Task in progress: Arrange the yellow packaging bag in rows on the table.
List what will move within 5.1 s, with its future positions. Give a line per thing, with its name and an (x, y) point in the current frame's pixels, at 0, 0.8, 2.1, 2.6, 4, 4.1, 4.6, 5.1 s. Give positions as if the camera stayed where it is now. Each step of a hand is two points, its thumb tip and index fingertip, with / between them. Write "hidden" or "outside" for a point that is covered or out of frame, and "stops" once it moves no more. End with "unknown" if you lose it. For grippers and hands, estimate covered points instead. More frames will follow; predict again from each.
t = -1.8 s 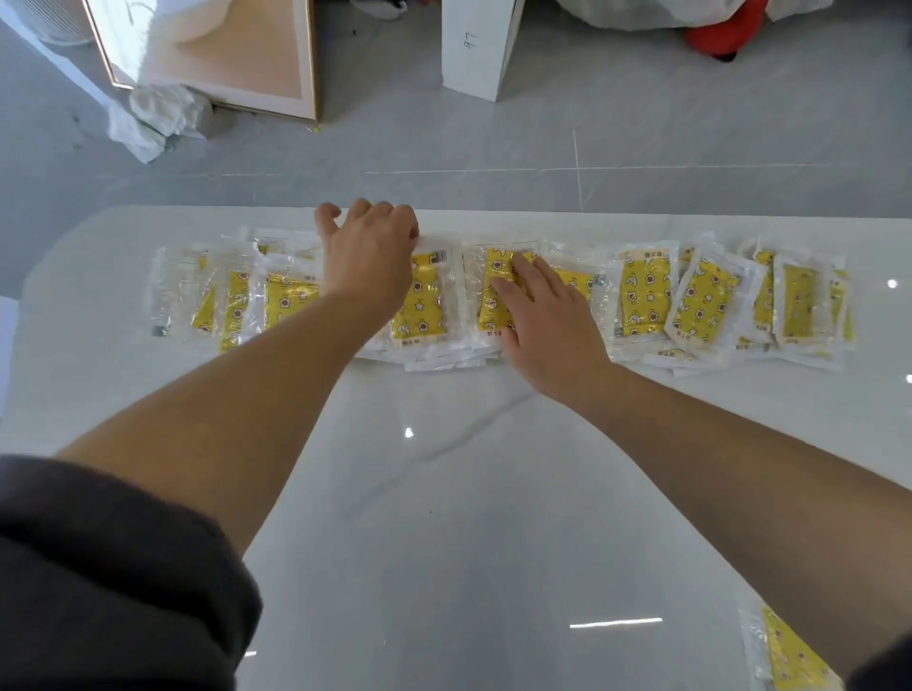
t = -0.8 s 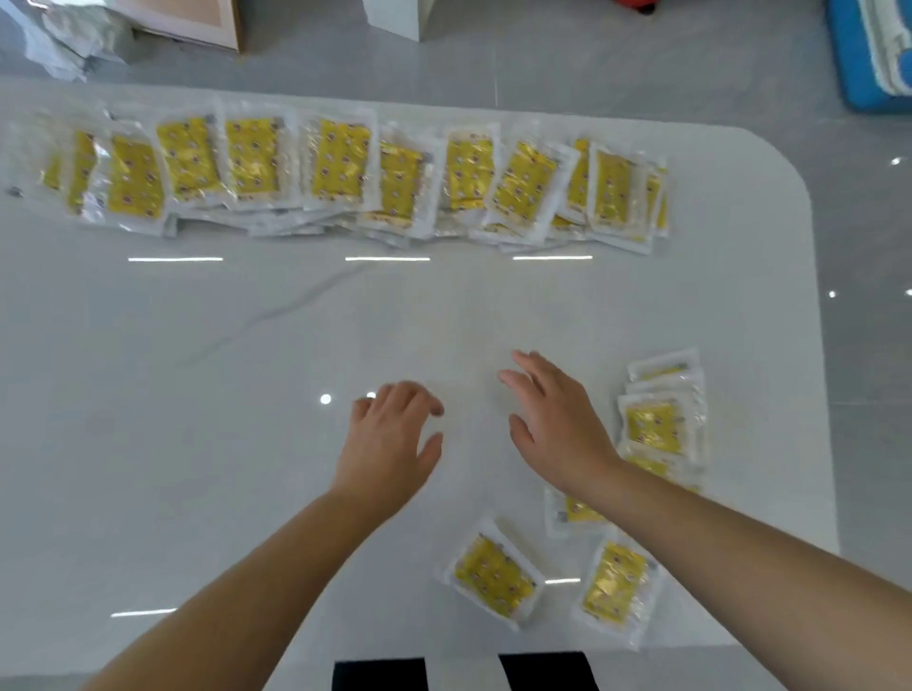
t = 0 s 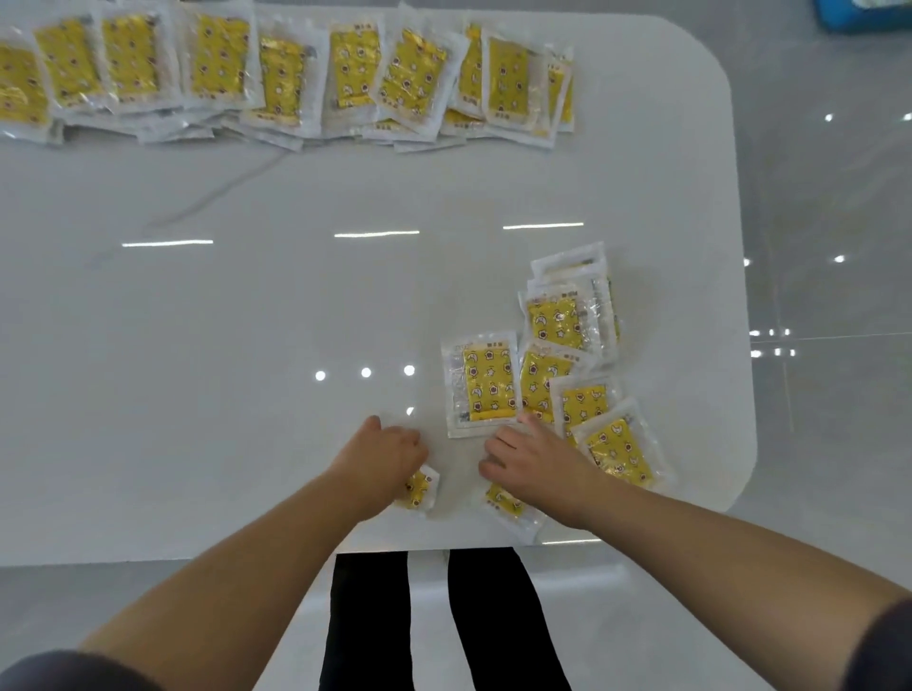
yellow packet in clear wrapper: (413, 487) (488, 368) (314, 256) (228, 13) (147, 64) stops
yellow packet in clear wrapper: (486, 382) (486, 382) (358, 292) (262, 78) (271, 63) stops
yellow packet in clear wrapper: (507, 500) (553, 362) (451, 209) outside (378, 62) stops
yellow packet in clear wrapper: (543, 379) (543, 379) (429, 266) (320, 80) (317, 71) stops
yellow packet in clear wrapper: (583, 406) (583, 406) (583, 406) (583, 406) (583, 406) (583, 406) (583, 406) (602, 407)
left hand: (402, 479)/(409, 455) (476, 356)/(468, 343) (317, 245)/(299, 239) (224, 4)/outside (280, 143)/(280, 110) (333, 189)/(338, 167) (552, 356)/(504, 333) (597, 421)/(578, 414)
right hand: (549, 488)/(514, 472) (554, 366)/(558, 357) (449, 200)/(465, 179) outside (494, 191)/(494, 184) (534, 224)/(532, 217) (627, 371)/(636, 350) (633, 419)/(636, 410)

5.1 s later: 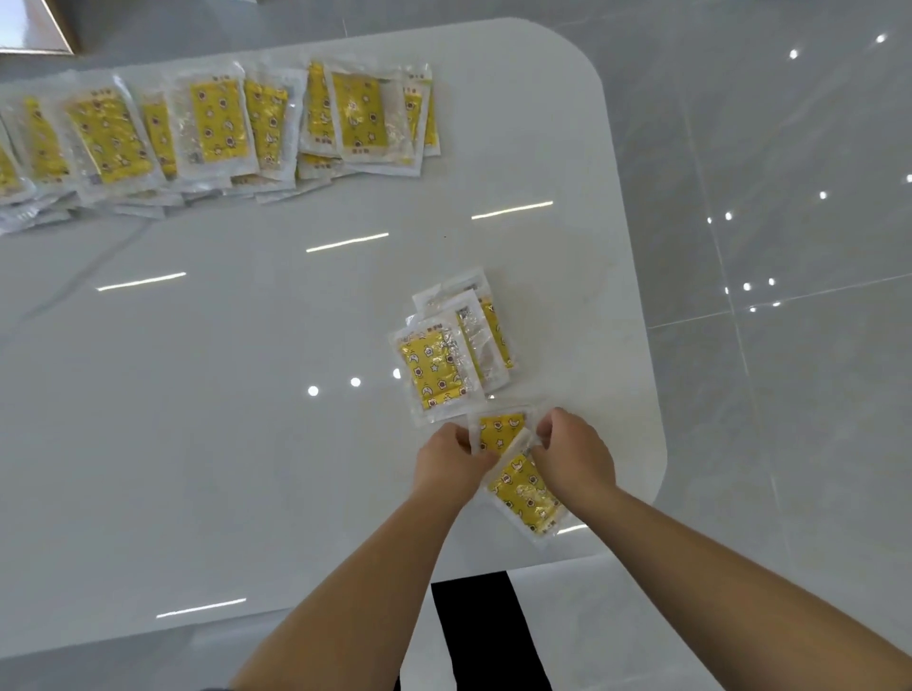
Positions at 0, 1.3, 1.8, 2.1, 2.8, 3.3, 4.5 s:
yellow packet in clear wrapper: (500, 435) (369, 360) (337, 326) (205, 219) (28, 92) (34, 133) (34, 133)
yellow packet in clear wrapper: (526, 492) (398, 406) (367, 377) (251, 270) (86, 137) stops
yellow packet in clear wrapper: (432, 366) (441, 362) (421, 342) (338, 218) (167, 117) stops
yellow packet in clear wrapper: (475, 342) (475, 332) (442, 318) (374, 193) (185, 82) (219, 94) (220, 100)
left hand: (494, 450)/(478, 444) (385, 383)/(383, 380) (352, 352)/(350, 349) (233, 235)/(230, 241) (21, 84)/(31, 119) outside (443, 342)/(429, 340)
right hand: (536, 440)/(538, 431) (471, 343)/(495, 325) (422, 334)/(429, 336) (346, 211)/(348, 205) (171, 84)/(183, 94) (225, 80)/(220, 91) (488, 332)/(499, 318)

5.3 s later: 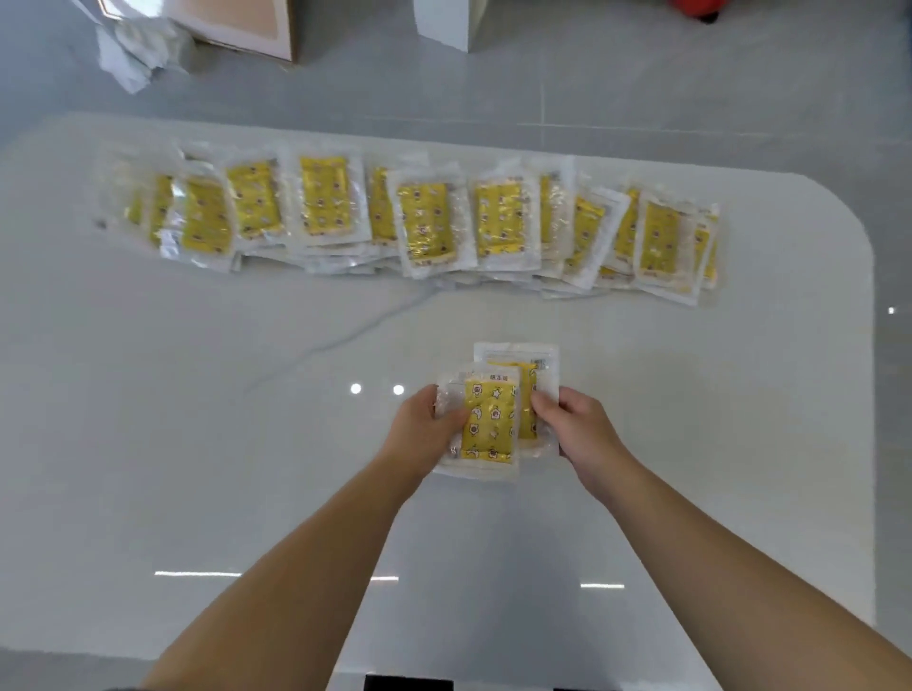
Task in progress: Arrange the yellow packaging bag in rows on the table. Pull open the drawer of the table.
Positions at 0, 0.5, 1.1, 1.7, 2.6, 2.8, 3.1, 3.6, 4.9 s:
yellow packet in clear wrapper: (487, 420) (205, 200) (191, 198) (191, 198) hidden hidden hidden hidden hidden
yellow packet in clear wrapper: (523, 395) (298, 201) (323, 199) stops
left hand: (465, 414)/(466, 410) (161, 193)/(168, 192) (253, 256)/(241, 213) (588, 459)/(517, 369) (684, 438)/(592, 354) (684, 437)/(592, 355) (715, 412)/(602, 357) (718, 410)/(607, 356) (747, 301)/(640, 336)
right hand: (536, 395)/(523, 403) (313, 192)/(313, 209) (349, 258)/(346, 224) (649, 412)/(677, 325) (660, 411)/(712, 311) (659, 411)/(709, 312) (664, 409)/(712, 315) (805, 303)/(753, 209) (750, 198)/(664, 188)

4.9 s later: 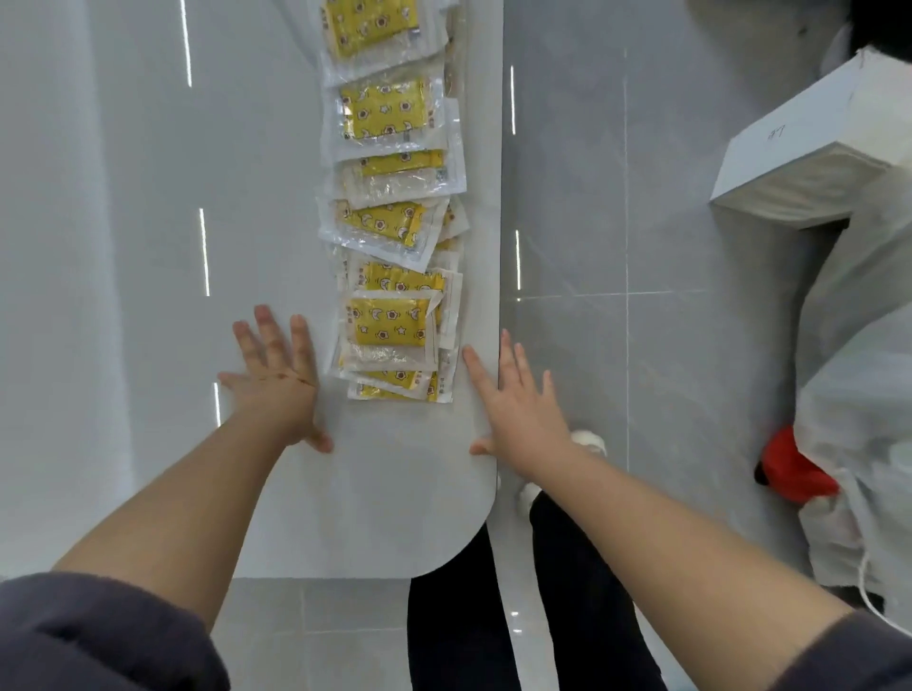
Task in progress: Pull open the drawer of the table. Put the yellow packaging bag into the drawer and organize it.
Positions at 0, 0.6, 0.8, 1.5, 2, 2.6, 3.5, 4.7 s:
white drawer with wood-grain bottom: hidden hidden hidden hidden (506, 108) (543, 66) (554, 69) (580, 72)
left hand: (342, 441)/(279, 311) (287, 292)/(272, 255) (318, 175)/(253, 102) (316, 162)/(267, 68) (311, 153)/(263, 56) (323, 154)/(264, 58) (496, 126)/(505, 15) (492, 148)/(504, 52)
right hand: (469, 446)/(470, 342) (516, 264)/(498, 274) (533, 184)/(516, 196) (498, 125)/(494, 118) (510, 129)/(502, 128) (549, 89)/(554, 86) (578, 106)/(574, 93) (640, 103)/(645, 66)

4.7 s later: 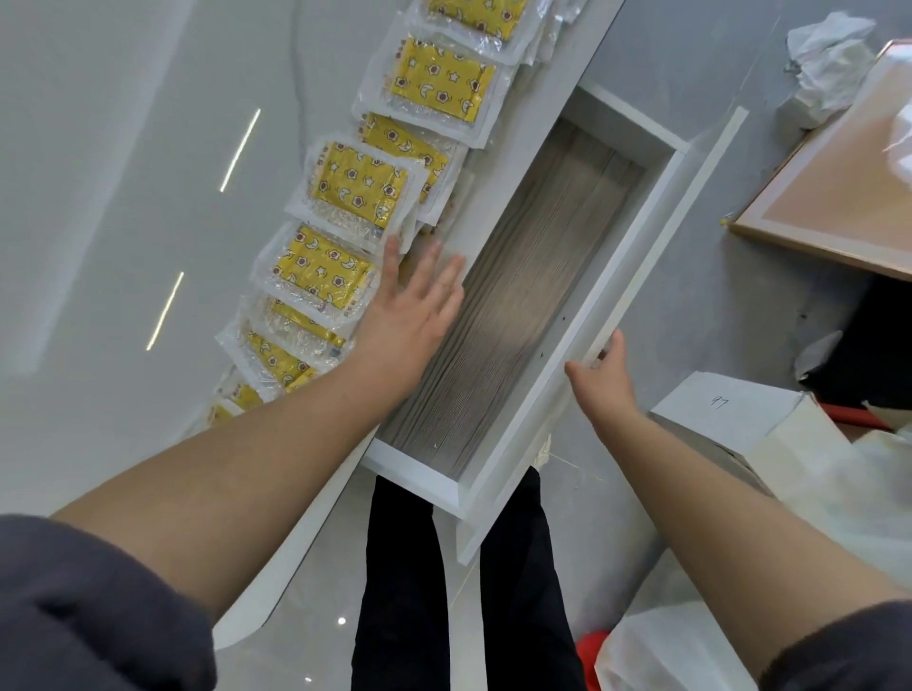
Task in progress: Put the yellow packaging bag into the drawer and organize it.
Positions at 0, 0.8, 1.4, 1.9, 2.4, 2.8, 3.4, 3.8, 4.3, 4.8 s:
white drawer with wood-grain bottom: (539, 306) (513, 324) stops
yellow packet in clear wrapper: hidden (250, 434) (238, 444) (236, 483) (178, 490) (280, 474) (328, 447) (330, 461) (316, 482) (440, 462)
yellow packet in clear wrapper: hidden (275, 408) (275, 408) (285, 436) (297, 446) (291, 447) (281, 448) (282, 458) (340, 456) (396, 455)
yellow packet in clear wrapper: (219, 500) (219, 500) (219, 500) (219, 500) (219, 500) (219, 500) (224, 470) (228, 482) (258, 514) (390, 518)
yellow packet in clear wrapper: hidden hidden hidden hidden hidden hidden hidden (139, 582) (74, 636) (311, 640)
left hand: (413, 342)/(464, 273) (228, 458)/(175, 456) (188, 437)/(179, 445) (191, 476)/(182, 477) (121, 486)/(107, 486) (204, 459)/(213, 467) (247, 468)/(211, 495) (251, 498)/(240, 479) (264, 491)/(267, 493) (394, 523)/(391, 510)
right hand: (572, 362)/(600, 328) (296, 455)/(306, 436) (289, 450)/(306, 431) (242, 490)/(279, 457) (274, 449)/(300, 439) (252, 478)/(268, 470) (314, 453)/(324, 455) (319, 471)/(321, 463) (302, 494)/(305, 486) (430, 479)/(428, 468)

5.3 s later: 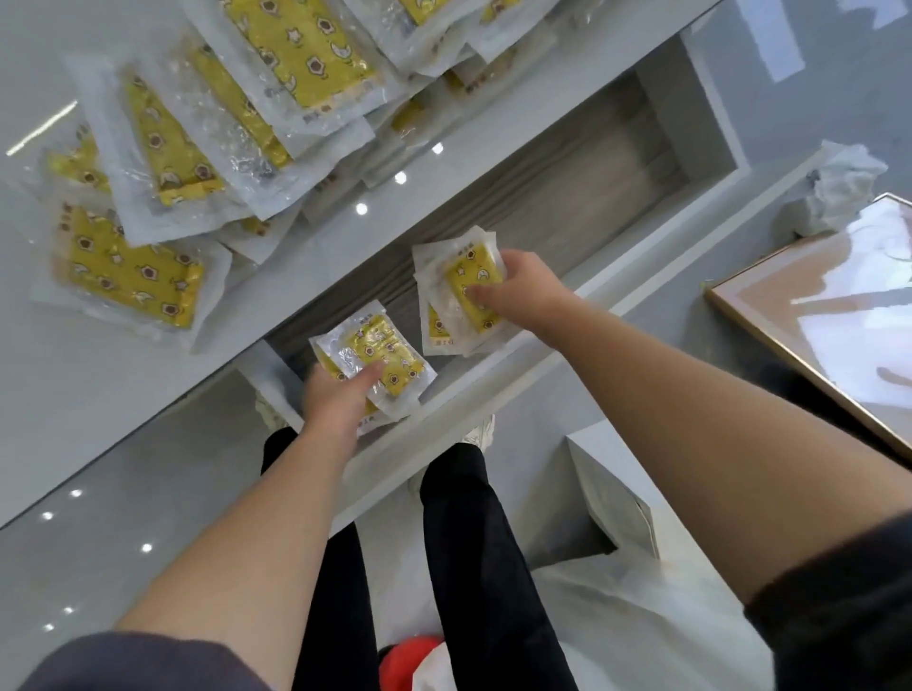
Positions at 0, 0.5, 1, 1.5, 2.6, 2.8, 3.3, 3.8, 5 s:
yellow packet in clear wrapper: (472, 284) (423, 305) (431, 298) (469, 275) (462, 283) (457, 286) (463, 277) (487, 262) (443, 208)
yellow packet in clear wrapper: (439, 315) (412, 341) (422, 338) (458, 316) (445, 325) (440, 326) (439, 312) stops
yellow packet in clear wrapper: (385, 355) (372, 363) (380, 356) (415, 339) (404, 347) (392, 352) (394, 368) (401, 375) (401, 375)
yellow packet in clear wrapper: (346, 388) (323, 363) (343, 363) (366, 362) stops
left hand: (387, 363)/(362, 354) (343, 378)/(323, 378) (353, 355)/(324, 313) (389, 298)/(386, 302) (387, 298)/(381, 311) (366, 306)/(369, 313) (384, 309)/(383, 280) (414, 307)/(423, 279) (129, 74)/(133, 107)
right hand: (467, 286)/(469, 278) (435, 312)/(431, 287) (454, 303)/(440, 278) (478, 280)/(473, 254) (471, 290)/(462, 262) (467, 291)/(458, 263) (475, 285)/(471, 246) (497, 270)/(507, 236) (285, 164)/(276, 203)

